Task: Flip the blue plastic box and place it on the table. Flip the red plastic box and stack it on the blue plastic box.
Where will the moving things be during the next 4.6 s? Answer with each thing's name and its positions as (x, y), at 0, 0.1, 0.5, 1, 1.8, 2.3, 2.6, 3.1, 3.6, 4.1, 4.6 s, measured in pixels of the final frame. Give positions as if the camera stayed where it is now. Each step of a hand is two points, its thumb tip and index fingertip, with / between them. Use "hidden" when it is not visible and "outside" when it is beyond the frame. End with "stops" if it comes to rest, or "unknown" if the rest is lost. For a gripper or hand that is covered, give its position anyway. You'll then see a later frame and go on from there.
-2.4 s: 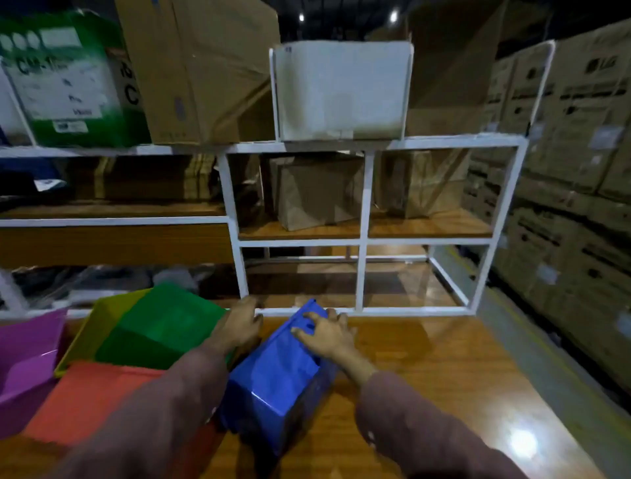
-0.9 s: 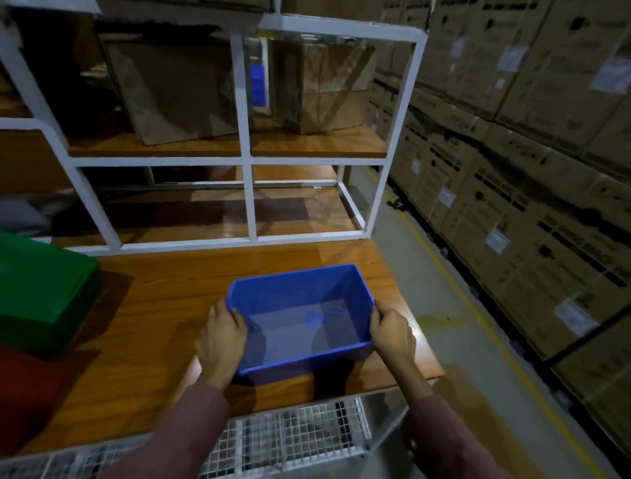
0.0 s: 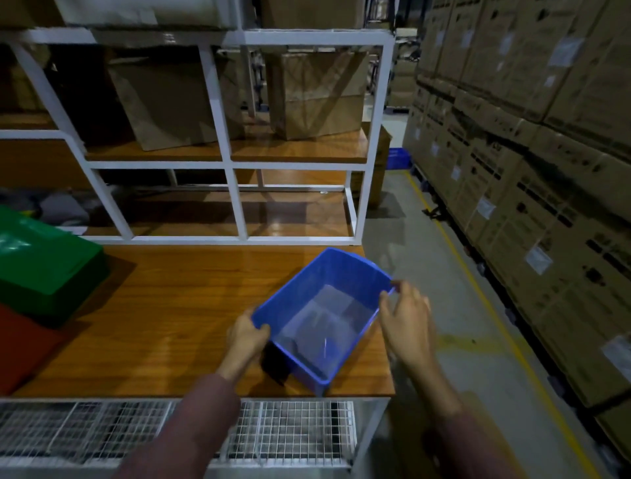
blue plastic box: (321, 319) (316, 322) (319, 324) (330, 333) (358, 337) stops
red plastic box: (20, 346) (20, 346) (20, 346) (20, 346) (20, 346) (20, 346) outside outside (28, 374) (150, 333) (86, 307)
left hand: (270, 326)/(258, 306) (250, 311)/(234, 292) (253, 308)/(250, 293) (265, 309)/(263, 293) (72, 353)/(79, 342) outside outside outside outside (63, 335)/(68, 320) (83, 223)/(109, 203)
right hand: (385, 295)/(393, 290) (392, 283)/(410, 276) (386, 306)/(388, 293) (403, 321)/(409, 310) (166, 314)/(190, 298) outside/(10, 319) outside outside (37, 357)/(30, 353) (184, 358)/(200, 345) (158, 276)/(191, 265)

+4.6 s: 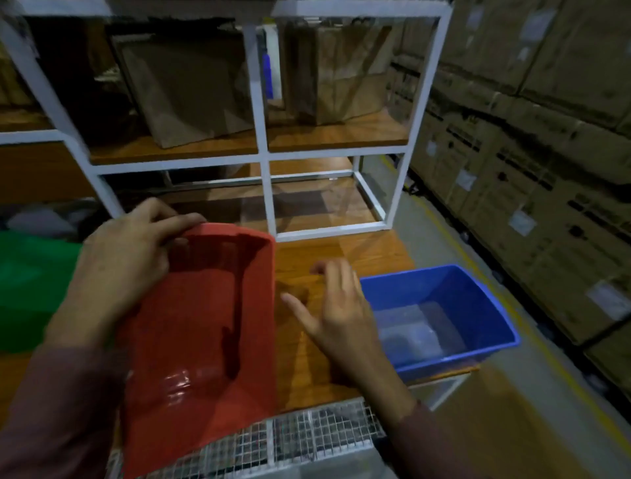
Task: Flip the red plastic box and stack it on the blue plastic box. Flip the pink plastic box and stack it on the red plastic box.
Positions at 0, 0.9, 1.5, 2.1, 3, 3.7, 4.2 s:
red plastic box: (197, 341) (441, 283) (435, 313) (395, 302) hidden hidden hidden
left hand: (183, 243)/(205, 215) (371, 278)/(358, 254) (366, 314)/(354, 300) (148, 394)/(150, 374) outside outside outside
right hand: (288, 292)/(311, 274) (529, 253)/(534, 238) (495, 291)/(490, 281) (275, 310)/(277, 298) outside outside outside

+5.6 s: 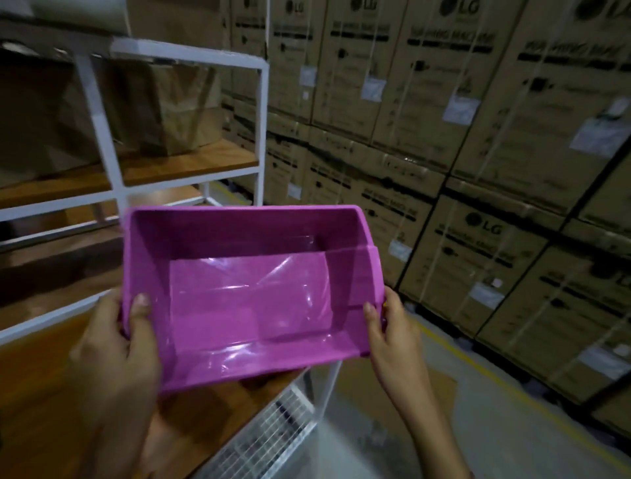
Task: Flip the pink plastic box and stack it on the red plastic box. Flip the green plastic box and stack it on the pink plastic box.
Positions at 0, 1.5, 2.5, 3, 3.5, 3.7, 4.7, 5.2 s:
pink plastic box: (251, 294) (322, 281) hidden hidden hidden hidden (332, 308) (332, 308)
green plastic box: outside outside outside outside outside outside outside (180, 365)
left hand: (146, 296)/(138, 292) (281, 298)/(268, 300) unknown
right hand: (371, 300)/(375, 280) (362, 271)/(356, 257) outside outside outside outside (196, 417)/(160, 432) (309, 297)/(299, 286)

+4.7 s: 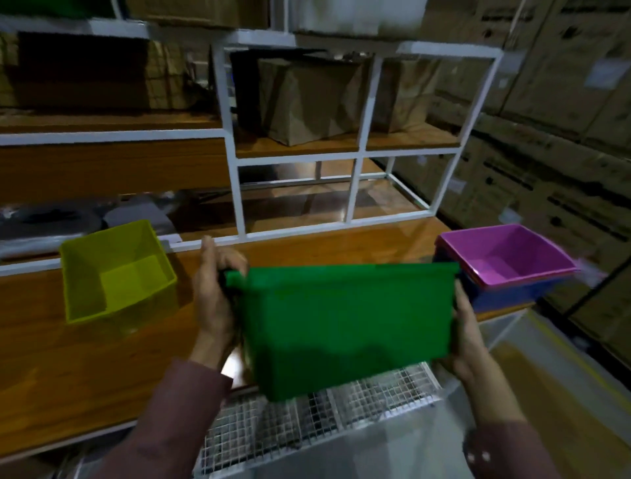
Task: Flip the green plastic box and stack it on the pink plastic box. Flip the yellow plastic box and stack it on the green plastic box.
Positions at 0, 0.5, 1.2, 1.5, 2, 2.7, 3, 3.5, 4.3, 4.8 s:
green plastic box: (343, 324) (416, 260) (530, 203) (547, 208) (525, 227) (506, 250) stops
yellow plastic box: (118, 278) (118, 278) (118, 278) (118, 278) (118, 278) (118, 278) (118, 278) (118, 278) (122, 277) (163, 290)
left hand: (218, 235)/(249, 272) (376, 189)/(377, 177) (575, 133)/(615, 117) (534, 182)/(517, 149) (508, 231)/(495, 209) (472, 257)/(456, 253) (399, 278)/(385, 273) (241, 372)/(231, 364) (88, 301)/(92, 293) (75, 286)/(79, 280)
right hand: (446, 282)/(414, 287) (535, 238)/(524, 230) (620, 147)/(625, 119) outside (605, 233)/(602, 216) (545, 244)/(537, 233) (479, 245)/(456, 235) (310, 301)/(295, 285) (149, 297)/(141, 305) (181, 293)/(206, 292)

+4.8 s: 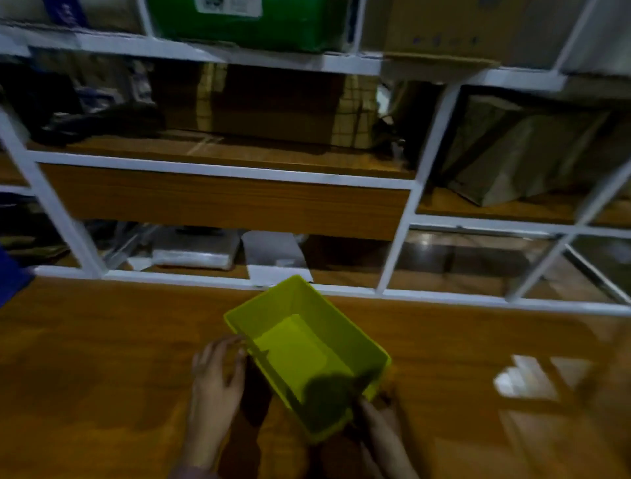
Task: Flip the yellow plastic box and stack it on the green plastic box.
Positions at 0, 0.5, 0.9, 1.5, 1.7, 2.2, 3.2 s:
yellow plastic box: (306, 356) (427, 437) outside outside outside outside outside
left hand: (241, 354)/(242, 341) (368, 362)/(371, 340) (580, 374)/(566, 340) outside outside outside outside
right hand: (347, 391)/(365, 385) (557, 474)/(550, 441) outside outside outside outside outside

